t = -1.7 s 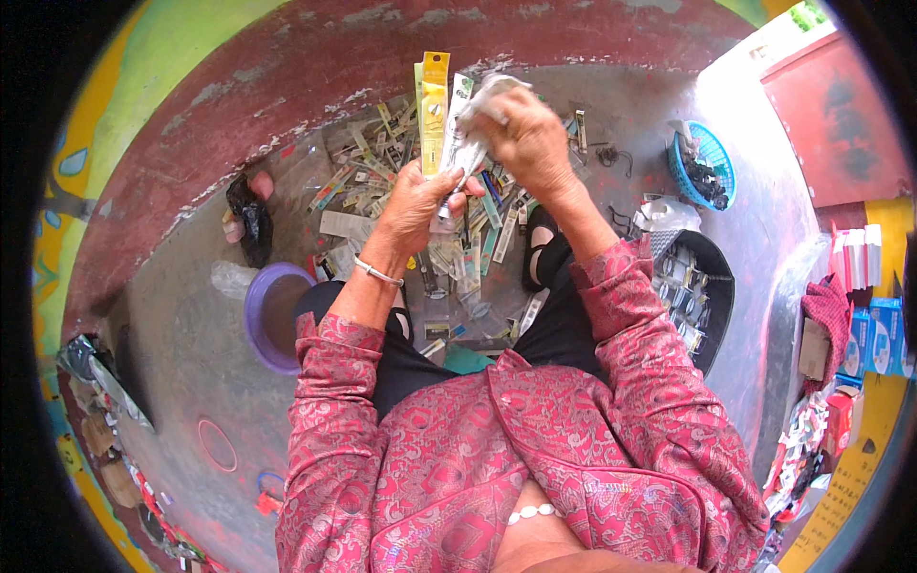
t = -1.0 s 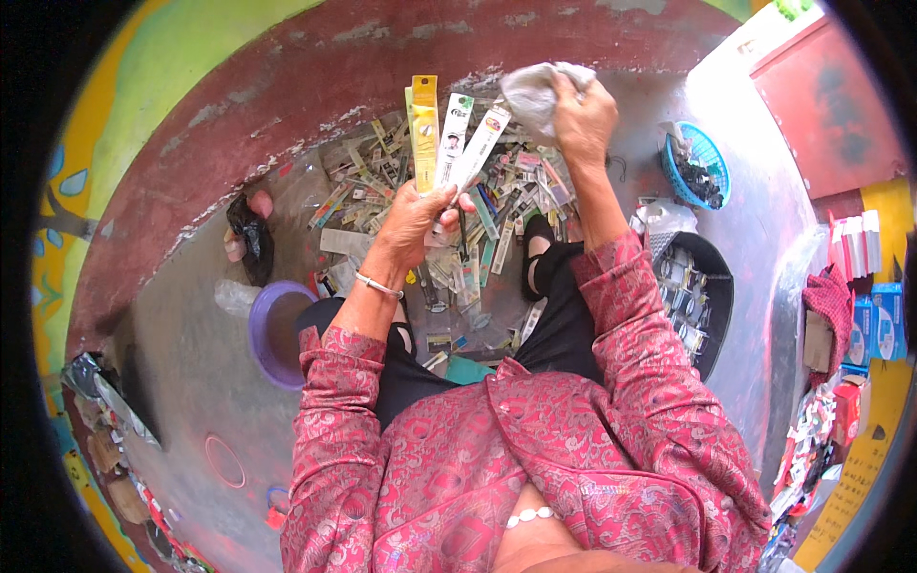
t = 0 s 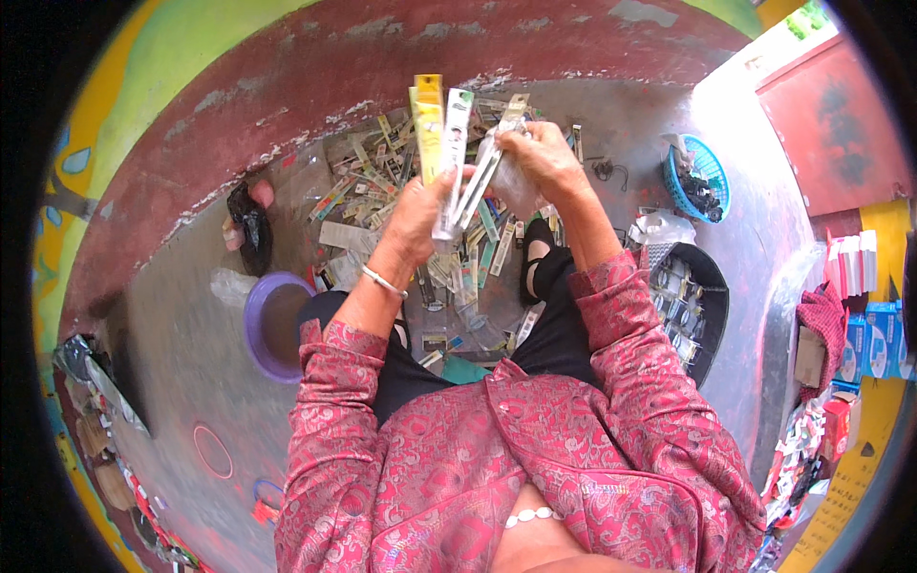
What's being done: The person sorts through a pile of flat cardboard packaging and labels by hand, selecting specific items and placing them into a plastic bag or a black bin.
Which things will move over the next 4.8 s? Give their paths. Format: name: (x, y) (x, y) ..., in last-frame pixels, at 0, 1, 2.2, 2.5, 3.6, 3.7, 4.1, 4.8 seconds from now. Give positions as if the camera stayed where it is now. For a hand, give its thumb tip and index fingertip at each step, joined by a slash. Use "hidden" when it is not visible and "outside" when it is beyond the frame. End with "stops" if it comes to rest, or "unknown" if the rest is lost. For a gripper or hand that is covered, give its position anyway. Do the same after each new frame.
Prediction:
bunch of narrow yellow and white packets: (451, 160) (462, 170) (473, 167) (473, 166) (455, 158) (462, 178) (462, 170) (443, 162)
white wiping cloth: (510, 175) (497, 108) (512, 147) (515, 150) (509, 100) (463, 141) (589, 102) (523, 146)
left hand: (459, 171)/(473, 172) (474, 207)/(481, 191) (472, 183)/(486, 183) (466, 174)/(488, 178) (475, 193)/(485, 178) (486, 215)/(484, 207) (459, 185)/(496, 186) (437, 198)/(472, 194)
right hand: (498, 137)/(497, 146) (492, 121)/(494, 108) (489, 139)/(486, 125) (493, 134)/(485, 124) (512, 115)/(511, 104) (452, 166)/(452, 149) (588, 74)/(589, 73) (538, 96)/(509, 113)

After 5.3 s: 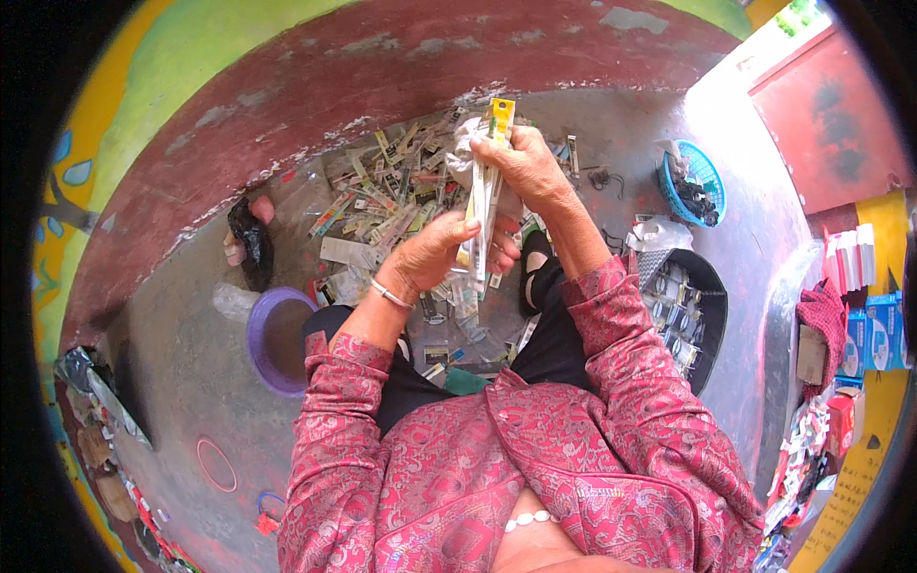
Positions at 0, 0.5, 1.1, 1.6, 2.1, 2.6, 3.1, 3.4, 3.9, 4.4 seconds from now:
bunch of narrow yellow and white packets: (486, 192) (469, 200) (455, 190) (435, 174) (460, 190) (469, 210) (459, 205) (480, 196) (390, 168) (413, 166)
white wiping cloth: (467, 146) (445, 175) (455, 156) (548, 139) (518, 102) (459, 145) (489, 213) (518, 159) (467, 211) (484, 247)
left hand: (476, 215)/(511, 222) (466, 215)/(500, 211) (475, 220)/(476, 217) (443, 191)/(471, 183) (451, 224)/(468, 237) (458, 229)/(470, 258) (482, 234)/(483, 227) (478, 238)/(476, 246) (404, 165)/(421, 168) (433, 182)/(455, 173)
right hand: (473, 143)/(473, 151) (467, 145)/(462, 159) (448, 177)/(446, 160) (573, 104)/(562, 101) (523, 94)/(527, 94) (471, 162)/(461, 165) (454, 155)/(460, 160) (496, 116)/(500, 124) (430, 196)/(448, 201) (438, 232)/(449, 234)

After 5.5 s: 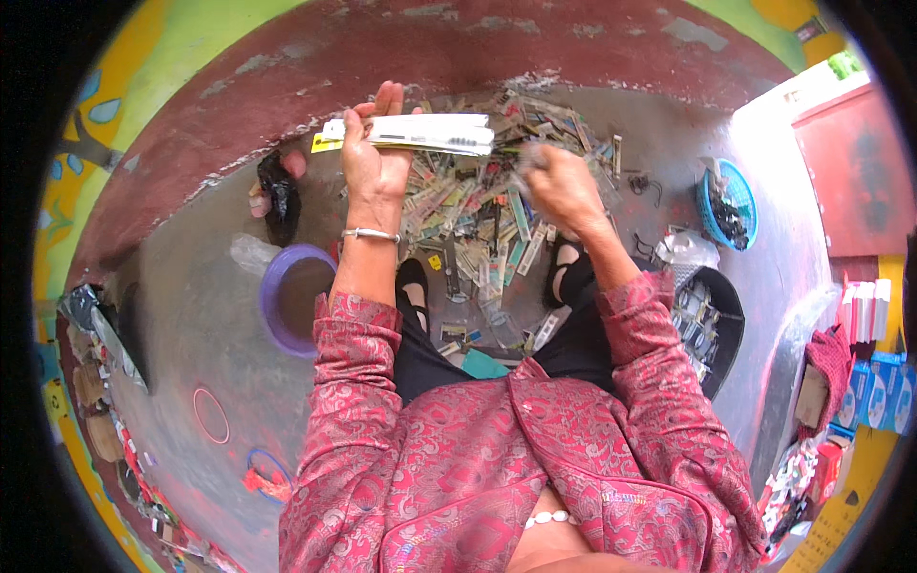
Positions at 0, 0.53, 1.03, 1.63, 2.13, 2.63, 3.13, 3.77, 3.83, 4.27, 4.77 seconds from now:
bunch of narrow yellow and white packets: (408, 135) (507, 142) (535, 181) (516, 170) (483, 156) (458, 155) (477, 145) (497, 165) (497, 166) (509, 157) (501, 166)
white wiping cloth: (530, 169) (521, 142) (508, 143) (494, 141) (579, 119) (559, 103) (547, 114) (523, 180) (520, 187) (558, 132) (546, 102)
left hand: (352, 110)/(374, 103) (508, 162)/(517, 111) (504, 169)/(545, 215) (524, 192)/(542, 202) (501, 172)/(513, 176) (476, 176)/(488, 161) (484, 171)/(499, 156) (479, 168)/(508, 182) (502, 183)/(511, 188) (500, 185)/(514, 192) (510, 195)/(510, 201)
right hand: (513, 170)/(519, 168) (554, 98)/(526, 95) (527, 128)/(525, 124) (520, 134)/(510, 127) (566, 107)/(556, 112) (580, 84)/(576, 93) (593, 81)/(582, 89) (503, 120)/(504, 136) (505, 122)/(507, 136) (567, 84)/(554, 86) (558, 85)/(564, 93)

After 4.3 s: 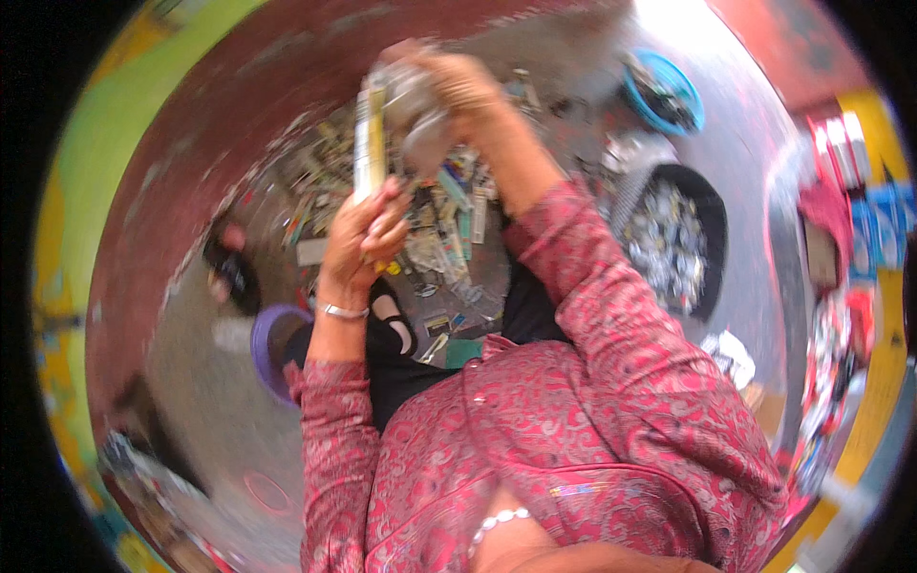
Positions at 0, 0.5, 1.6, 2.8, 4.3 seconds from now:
bunch of narrow yellow and white packets: (372, 158) (369, 171) (365, 174) (381, 183) (372, 169)
white wiping cloth: (413, 106) (392, 83) (383, 99) (369, 120) (426, 168)
left hand: (377, 189)/(393, 189) (389, 195)/(395, 199) (368, 186)/(386, 190) (390, 191)/(416, 188) (371, 189)/(406, 173)
right hand: (396, 56)/(389, 64) (393, 60)/(405, 64) (366, 113)/(375, 110) (348, 139)/(365, 135) (370, 130)/(371, 128)

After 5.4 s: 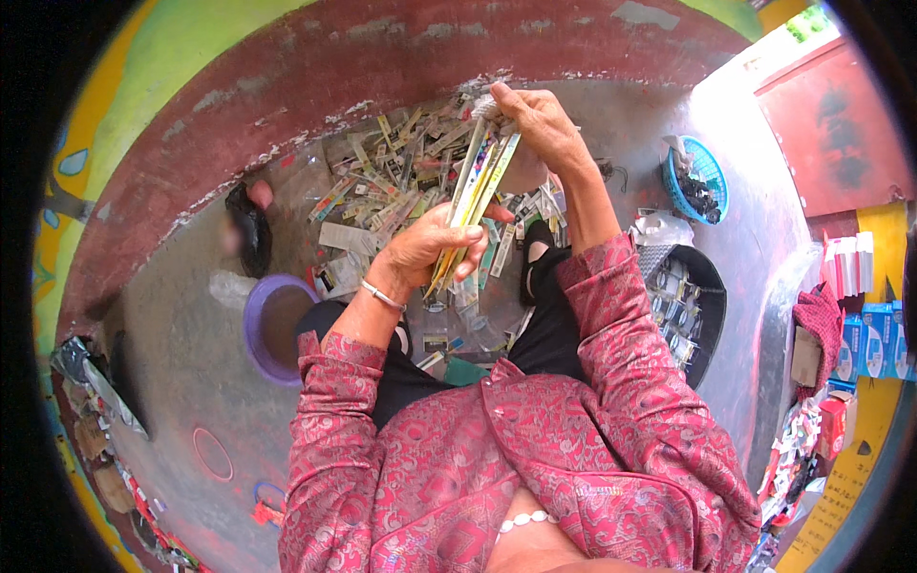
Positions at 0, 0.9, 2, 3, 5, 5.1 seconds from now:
bunch of narrow yellow and white packets: (474, 193) (429, 181) (471, 193) (428, 185) (446, 177) (442, 174)
white wiping cloth: (494, 115) (518, 99) (492, 167) (489, 160) (513, 181) (513, 181)
clear plastic bag: (661, 231) (661, 231) (661, 231) (661, 231) (667, 188) (654, 180)
left hand: (479, 220)/(506, 217) (442, 185)/(462, 175) (482, 200)/(502, 196) (429, 194)/(442, 190) (450, 179)/(458, 178) (451, 178)/(458, 175)
right hand: (492, 89)/(484, 115) (500, 86)/(493, 92) (470, 130)/(475, 138) (478, 146)/(479, 149) (680, 206)/(676, 202) (662, 186)/(657, 183)

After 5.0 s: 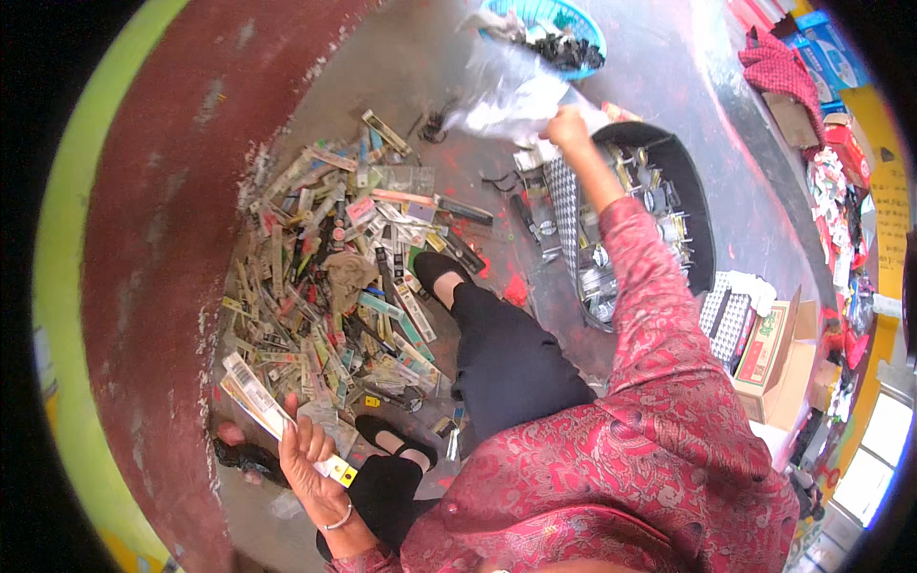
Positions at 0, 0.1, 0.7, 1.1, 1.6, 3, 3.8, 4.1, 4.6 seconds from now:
bunch of narrow yellow and white packets: (284, 420) (278, 429) (201, 497) (212, 483) (207, 473) (193, 482) (213, 495) (246, 451) (207, 464)
clear plastic bag: (509, 97) (477, 126) outside (317, 533) (312, 507) (265, 507) (306, 517) (305, 509) (268, 490)
left hand: (288, 421)/(293, 396) (285, 429)/(288, 401) (249, 500)/(200, 467) (256, 489)/(250, 477) (231, 469)/(244, 465) (217, 473)/(210, 465) (214, 483)/(219, 460) (284, 455)/(272, 427) (246, 461)/(229, 454)
right hand: (544, 101)/(536, 98) (497, 113)/(487, 113) (297, 495)/(289, 486) (285, 469)/(291, 455) (186, 381)/(201, 369) (264, 402)/(250, 388) (229, 407)/(251, 413) (225, 403)/(244, 405) (227, 343)/(212, 282)

